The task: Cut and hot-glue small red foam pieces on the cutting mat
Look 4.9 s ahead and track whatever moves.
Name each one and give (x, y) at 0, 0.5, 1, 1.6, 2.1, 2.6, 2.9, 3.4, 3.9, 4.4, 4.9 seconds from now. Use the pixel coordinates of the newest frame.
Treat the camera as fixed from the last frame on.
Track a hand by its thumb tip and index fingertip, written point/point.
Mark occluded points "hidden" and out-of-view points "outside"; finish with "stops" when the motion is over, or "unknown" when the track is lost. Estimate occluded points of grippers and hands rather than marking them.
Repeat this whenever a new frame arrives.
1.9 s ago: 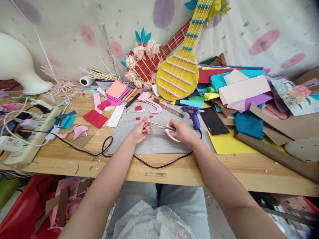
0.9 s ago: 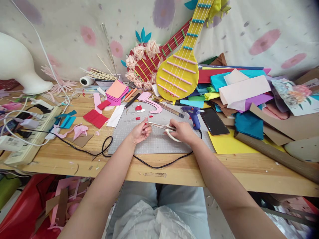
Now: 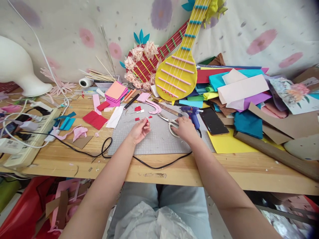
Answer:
tiny red foam strip: (148, 120) (147, 119) hidden hidden (133, 126) (133, 126) (133, 126) (133, 126) (133, 127) (139, 122) (139, 122)
left hand: (147, 119)/(148, 121) (148, 118)/(147, 121) (133, 113)/(132, 114) (136, 113)/(134, 111) (138, 116)/(137, 115) (134, 119)/(133, 117) (135, 117)/(135, 117) (135, 118)/(134, 119) (134, 127)/(133, 123) (121, 111)/(120, 110) (127, 113)/(126, 115)
right hand: (173, 126)/(175, 122) (147, 121)/(152, 114) (156, 122)/(155, 120) (156, 122)/(156, 121) (155, 122)/(156, 124) (155, 120)/(159, 127) (154, 121)/(159, 127) (153, 122)/(158, 126) (155, 120)/(157, 124) (163, 107)/(164, 114) (134, 107)/(133, 110)

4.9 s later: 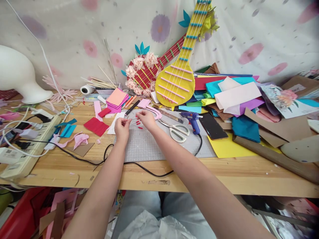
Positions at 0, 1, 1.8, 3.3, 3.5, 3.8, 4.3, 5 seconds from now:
small red foam square: (141, 118) (147, 125) (153, 122) (153, 126) (155, 123) (154, 123) (155, 124) (154, 126)
tiny white strip: (143, 117) (143, 117) (143, 117) (144, 116) (148, 121) stops
left hand: (128, 119)/(127, 121) (147, 123)/(143, 120) (131, 120)/(129, 117) (142, 118)/(143, 119) (146, 124)/(146, 125) (148, 126)/(149, 127) stops
right hand: (135, 113)/(135, 116) (147, 125)/(149, 121) (154, 123)/(154, 122) (154, 126)/(154, 126) (156, 121)/(157, 122) (154, 123)/(157, 121) (153, 125)/(156, 122) (191, 131)/(197, 133)

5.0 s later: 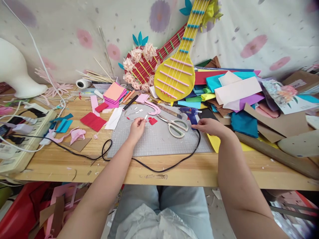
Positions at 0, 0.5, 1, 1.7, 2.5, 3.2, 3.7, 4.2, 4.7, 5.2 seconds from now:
blue hot glue gun: (191, 114) (196, 107) (169, 121) (166, 123) (169, 121) (168, 122) (168, 122) (168, 122) (172, 119) (192, 113)
left hand: (145, 120)/(146, 122) (146, 123)/(148, 122) (149, 123)/(150, 123) (150, 123)/(150, 124) (150, 124)/(150, 124) (150, 123)/(150, 124) (150, 124)/(150, 124) (150, 124)/(150, 124) (149, 124)/(150, 124) (147, 121)/(148, 121)
right hand: (189, 127)/(196, 128) (187, 111)/(188, 112) (165, 124)/(165, 123) (162, 126)/(165, 126) (164, 125)/(166, 123) (164, 126)/(166, 123) (164, 126)/(166, 123) (163, 126)/(166, 123) (168, 122)/(172, 121) (187, 114)/(191, 118)

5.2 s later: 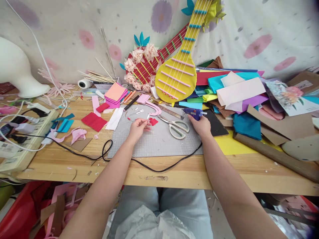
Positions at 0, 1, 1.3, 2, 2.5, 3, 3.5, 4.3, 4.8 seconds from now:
tiny white strip: (149, 117) (142, 114) (148, 116) (153, 120) stops
right hand: (188, 115)/(192, 119) (158, 123)/(157, 118) (156, 120)/(159, 119) (156, 122)/(156, 122) stops

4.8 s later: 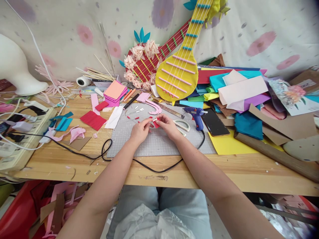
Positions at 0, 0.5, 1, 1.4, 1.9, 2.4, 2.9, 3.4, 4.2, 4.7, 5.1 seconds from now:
left hand: (150, 124)/(154, 120) (148, 119)/(148, 118) (153, 123)/(148, 123) (154, 124)/(148, 124) (152, 121)/(142, 120) (154, 121)/(144, 119) (152, 121)/(140, 118) (153, 120)/(140, 118) (149, 121)/(144, 117) stops
right hand: (156, 121)/(156, 119) (155, 121)/(156, 120) (154, 123)/(155, 122) (154, 124)/(155, 118) (153, 122)/(156, 116) (153, 123)/(156, 116) (153, 122)/(156, 115) (154, 122)/(157, 115) (148, 124)/(154, 118) stops

